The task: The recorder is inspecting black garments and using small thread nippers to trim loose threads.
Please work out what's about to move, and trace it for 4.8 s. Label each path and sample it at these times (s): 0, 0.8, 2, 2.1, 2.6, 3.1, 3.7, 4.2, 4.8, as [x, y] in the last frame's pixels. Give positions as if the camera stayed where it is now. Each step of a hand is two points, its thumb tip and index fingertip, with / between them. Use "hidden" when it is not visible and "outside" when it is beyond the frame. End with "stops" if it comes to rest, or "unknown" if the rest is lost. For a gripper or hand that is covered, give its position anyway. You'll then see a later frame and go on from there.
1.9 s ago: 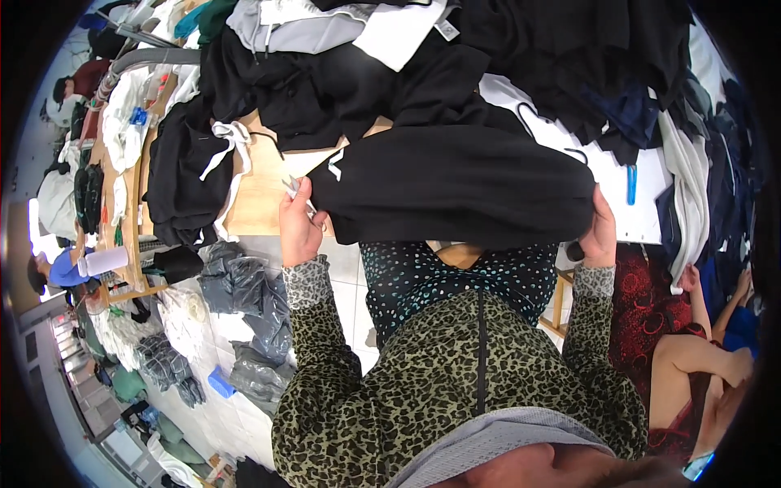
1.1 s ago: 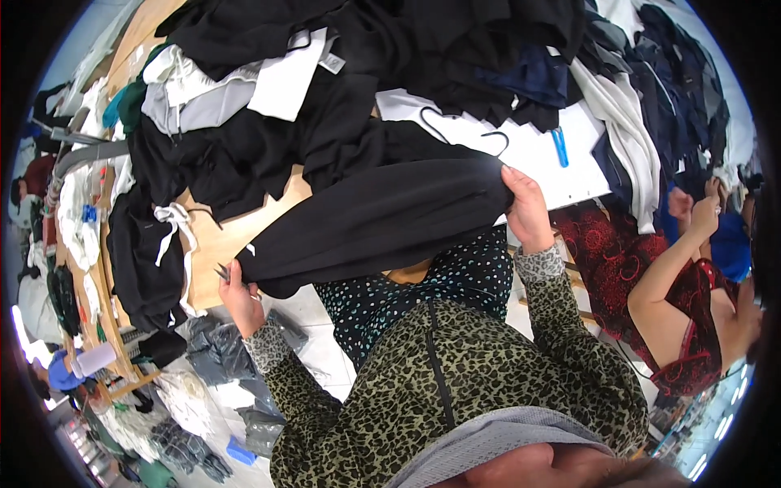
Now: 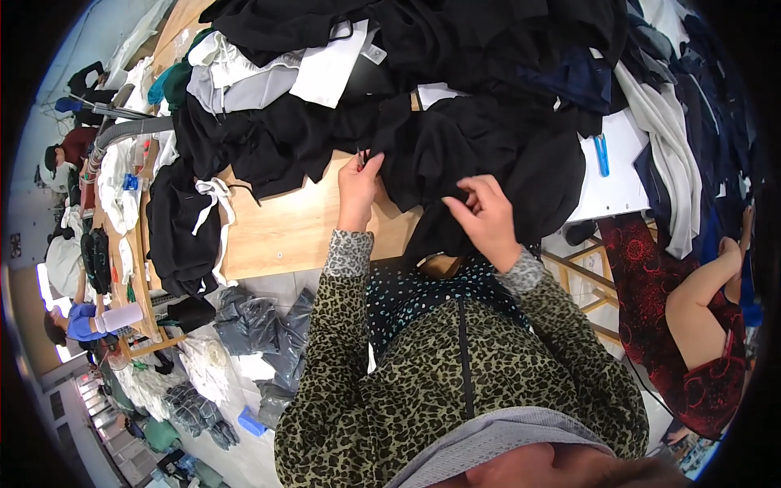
small red thread nippers: [362, 160] [351, 210] [410, 249] [412, 252] [394, 214] [375, 205] [427, 195] [426, 201] [435, 213]
left hand: [381, 156]/[381, 158] [372, 208]/[369, 196] [403, 241]/[408, 227] [405, 244]/[411, 231] [403, 216]/[400, 205] [406, 200]/[392, 181] [454, 204]/[451, 191] [455, 212]/[453, 194] [464, 232]/[464, 215]
right hand: [453, 199]/[462, 186] [520, 201]/[522, 193] [541, 190]/[523, 184] [546, 189]/[528, 185] [491, 217]/[497, 196] [473, 226]/[466, 223] [505, 198]/[493, 197] [507, 203]/[496, 202] [508, 215]/[501, 211]

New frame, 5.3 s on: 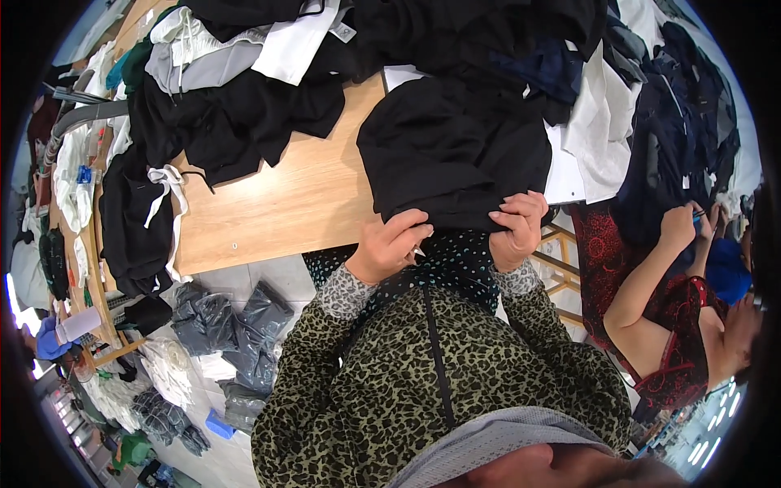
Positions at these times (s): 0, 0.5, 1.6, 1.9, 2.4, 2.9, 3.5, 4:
small red thread nippers: [416, 250] [420, 247] [427, 221] [429, 213] [438, 214] stops
left hand: [418, 234]/[428, 227] [424, 227]/[430, 224] [458, 217]/[460, 204] [457, 215]/[452, 205] [455, 232]/[444, 178] [456, 230]/[451, 182] [452, 223]/[447, 190] [452, 229]/[447, 189]
right hand: [497, 216]/[496, 214] [441, 283]/[447, 275] [471, 219]/[485, 179] [471, 219]/[477, 180] [472, 215]/[466, 182] [466, 213]/[465, 178] [461, 216]/[468, 176] [459, 217]/[466, 179]

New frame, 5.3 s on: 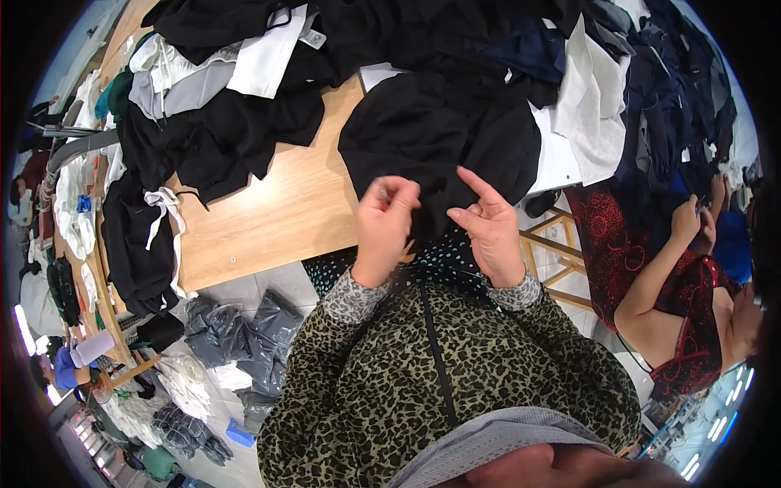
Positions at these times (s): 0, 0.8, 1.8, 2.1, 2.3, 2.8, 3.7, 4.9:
small red thread nippers: hidden [414, 230] [404, 250] [410, 236] [408, 224] [408, 189] [400, 189] hidden
left hand: [411, 188]/[412, 189] [420, 225]/[419, 207] [399, 233]/[404, 220] [406, 231]/[408, 217] [437, 224]/[430, 205] [427, 192]/[428, 195] [427, 190]/[429, 197] [430, 200]/[427, 202]
right hand: [452, 215]/[459, 170] [456, 207]/[461, 172] [472, 201]/[492, 159] [467, 202]/[486, 162] [450, 215]/[465, 165] [449, 216]/[450, 179] [460, 204]/[458, 185] [446, 208]/[458, 166]

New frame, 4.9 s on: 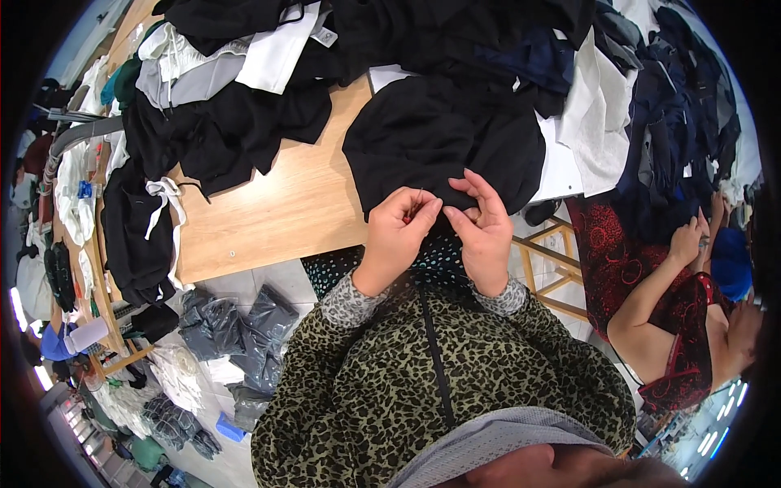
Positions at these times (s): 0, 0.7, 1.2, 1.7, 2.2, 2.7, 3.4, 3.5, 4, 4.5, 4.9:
small red thread nippers: hidden hidden hidden [432, 197] [429, 206] [437, 209] [439, 211] [438, 212] [415, 202] [417, 190] [441, 198]
left hand: [436, 203]/[432, 205] [432, 203]/[432, 193] [435, 206]/[432, 201] [446, 198]/[440, 193] [435, 223]/[426, 190] [437, 223]/[429, 193] [439, 225]/[431, 196] [437, 227]/[431, 198] [441, 215]/[429, 192] [438, 197]/[438, 200] [455, 203]/[449, 199]
right hand: [451, 211]/[465, 171] [456, 206]/[462, 173] [457, 204]/[459, 178] [455, 206]/[451, 195] [467, 194]/[460, 193] [464, 198]/[459, 196] [460, 202]/[460, 199] [461, 203]/[460, 199] [489, 190]/[485, 187] [466, 205]/[470, 183] [460, 205]/[457, 197]

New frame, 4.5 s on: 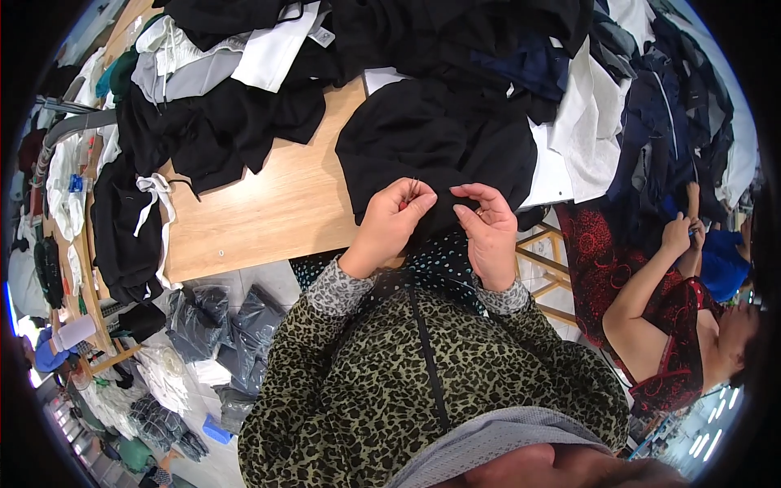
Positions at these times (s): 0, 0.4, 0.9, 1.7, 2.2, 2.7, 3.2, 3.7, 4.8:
small red thread nippers: [410, 192] [434, 200] [427, 211] [435, 214] [410, 207] [406, 223] [424, 240] [421, 237] [381, 196]
left hand: [431, 200]/[430, 202] [448, 206]/[442, 202] [433, 223]/[423, 198] [434, 227]/[426, 200] [430, 224]/[415, 181] [418, 228]/[409, 205] [424, 236]/[423, 217] [418, 230]/[426, 211] [405, 201]/[402, 207]
right hand: [458, 208]/[463, 186] [452, 208]/[450, 200] [461, 201]/[455, 199] [455, 207]/[451, 207] [481, 198]/[489, 173] [503, 194]/[511, 181] [485, 198]/[492, 182] [460, 212]/[466, 183] [478, 185]/[473, 176]

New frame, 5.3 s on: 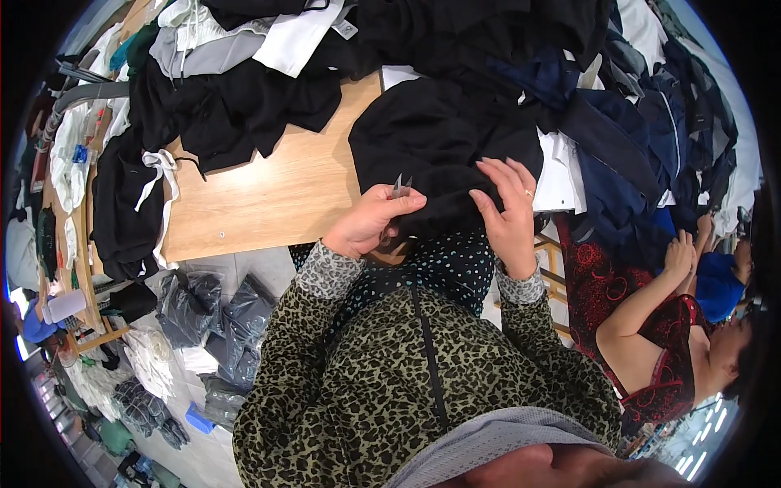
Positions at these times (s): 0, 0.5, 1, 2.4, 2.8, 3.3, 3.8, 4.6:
small red thread nippers: [400, 189] [404, 186] [417, 189] [426, 194] [431, 193] [406, 174] [441, 206] [398, 196]
left hand: [421, 196]/[420, 203] [428, 195]/[426, 201] [440, 200]/[442, 204] [436, 198]/[433, 198] [435, 207]/[433, 200] [430, 187]/[431, 185] [455, 224]/[437, 196] [422, 204]/[410, 178]
right hand: [477, 191]/[481, 165] [454, 220]/[446, 172] [449, 212]/[451, 168] [453, 203]/[479, 153] [450, 210]/[471, 156] [451, 207]/[475, 157] [464, 204]/[497, 169] [459, 225]/[468, 193]

